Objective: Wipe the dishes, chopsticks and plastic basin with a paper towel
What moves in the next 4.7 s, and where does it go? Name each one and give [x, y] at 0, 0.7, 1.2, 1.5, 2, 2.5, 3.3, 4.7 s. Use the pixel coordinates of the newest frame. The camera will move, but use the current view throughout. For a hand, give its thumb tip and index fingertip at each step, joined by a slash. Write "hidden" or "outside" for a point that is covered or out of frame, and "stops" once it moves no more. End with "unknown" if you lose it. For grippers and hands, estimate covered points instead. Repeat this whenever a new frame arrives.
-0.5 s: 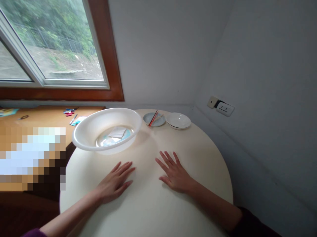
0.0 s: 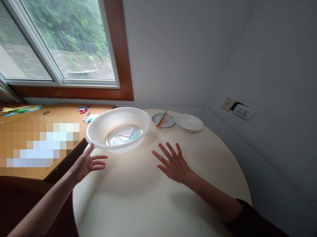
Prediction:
translucent white plastic basin: [119, 130] [117, 141] [137, 160] [151, 173] [162, 173] [162, 172] [165, 168] [163, 166]
white paper towel: [126, 132] [127, 141] [145, 155] [157, 164] [166, 168] [167, 165] [167, 160] [152, 147]
left hand: [98, 144]/[102, 146] [90, 152]/[90, 152] unknown
right hand: [158, 165]/[152, 152] [149, 168]/[142, 154] [151, 176]/[138, 164] [166, 164]/[153, 153] [184, 137]/[183, 148] [181, 135]/[180, 146] [164, 172]/[161, 154] [148, 159]/[144, 143]

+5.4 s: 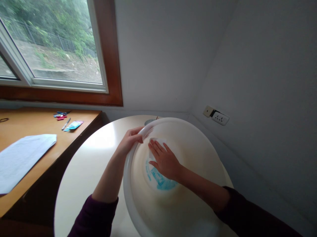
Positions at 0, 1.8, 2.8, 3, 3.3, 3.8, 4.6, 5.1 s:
translucent white plastic basin: [171, 176] [165, 177] [165, 175] [165, 174] [164, 173] [165, 175] [163, 176] [162, 177]
white paper towel: [155, 148] [150, 180] [155, 175] [153, 181] [159, 153] [151, 184] [173, 186] [132, 158]
right hand: [150, 161]/[149, 145] [158, 184]/[152, 190] [163, 178]/[160, 181] [161, 183]/[157, 187] [162, 158]/[160, 160] [154, 183]/[158, 191] [179, 188]/[177, 186] [133, 158]/[133, 161]

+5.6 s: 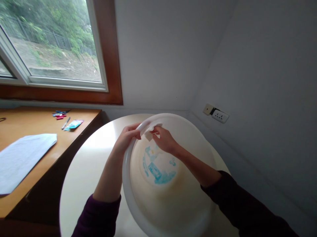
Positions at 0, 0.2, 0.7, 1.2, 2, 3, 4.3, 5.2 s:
translucent white plastic basin: [166, 173] [166, 172] [161, 172] [153, 179] [124, 176] hidden [137, 151] [148, 147]
white paper towel: [152, 133] [132, 164] [172, 193] [166, 200] [150, 192] [143, 171] [153, 164] [140, 170]
left hand: [140, 136]/[151, 126] [138, 136]/[150, 126] [135, 136]/[149, 127] [121, 138]/[131, 131] [100, 129]/[109, 121] unknown
right hand: [153, 136]/[150, 134] [139, 164]/[132, 166] [182, 195]/[181, 195] [175, 203]/[157, 199] [158, 235]/[142, 206] [137, 196]/[135, 171] [144, 182]/[147, 165] [136, 185]/[136, 170]

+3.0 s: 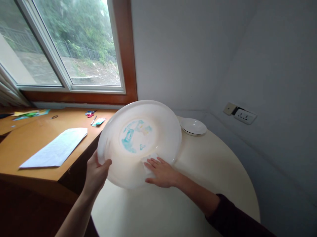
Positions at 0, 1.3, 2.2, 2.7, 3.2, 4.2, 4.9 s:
translucent white plastic basin: hidden [144, 144] [154, 141] [143, 147] [139, 151] [130, 158] [134, 157]
white paper towel: [150, 164] [160, 159] [148, 163] [170, 154] [167, 132] hidden hidden
right hand: [143, 183]/[143, 163] [151, 173]/[155, 159] [143, 174]/[144, 162] [167, 162]/[164, 155] [168, 143]/[159, 136] [145, 190]/[144, 189] [154, 186]/[152, 187]

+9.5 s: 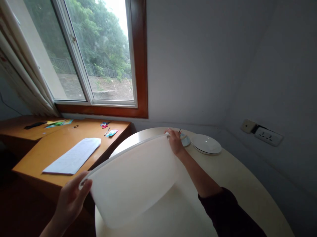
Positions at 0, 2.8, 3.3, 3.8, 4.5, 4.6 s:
translucent white plastic basin: [134, 179] hidden hidden hidden [136, 166] [137, 166]
white paper towel: [168, 134] [153, 186] [181, 147] [175, 149] [166, 126] [164, 126]
right hand: [169, 127]/[164, 136] [154, 174]/[150, 177] [177, 145]/[180, 145] [165, 139]/[167, 141] [165, 128]/[159, 128] [164, 128]/[157, 128]

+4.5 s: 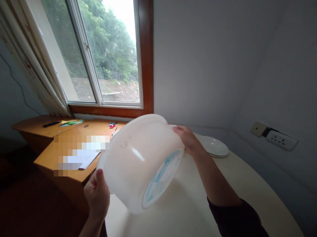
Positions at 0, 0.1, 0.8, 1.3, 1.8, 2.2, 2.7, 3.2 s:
translucent white plastic basin: [142, 163] [144, 163] [146, 161] [144, 176] [147, 168] [150, 166] [153, 173] [157, 191]
white paper towel: [171, 126] [170, 126] [151, 139] [126, 188] [157, 233] [195, 212] [217, 160] [143, 162]
left hand: [100, 170]/[102, 185] [102, 170]/[102, 188] [115, 181]/[116, 196] [104, 182]/[114, 183] [106, 181]/[112, 173] [114, 184]/[119, 174] [106, 189]/[113, 183] [115, 193]/[126, 194]
right hand: [170, 128]/[165, 128] [169, 128]/[162, 127] [132, 158]/[131, 138] [117, 225]/[108, 204] outside outside/[188, 224] [210, 152]/[198, 153] [136, 196]/[131, 186]

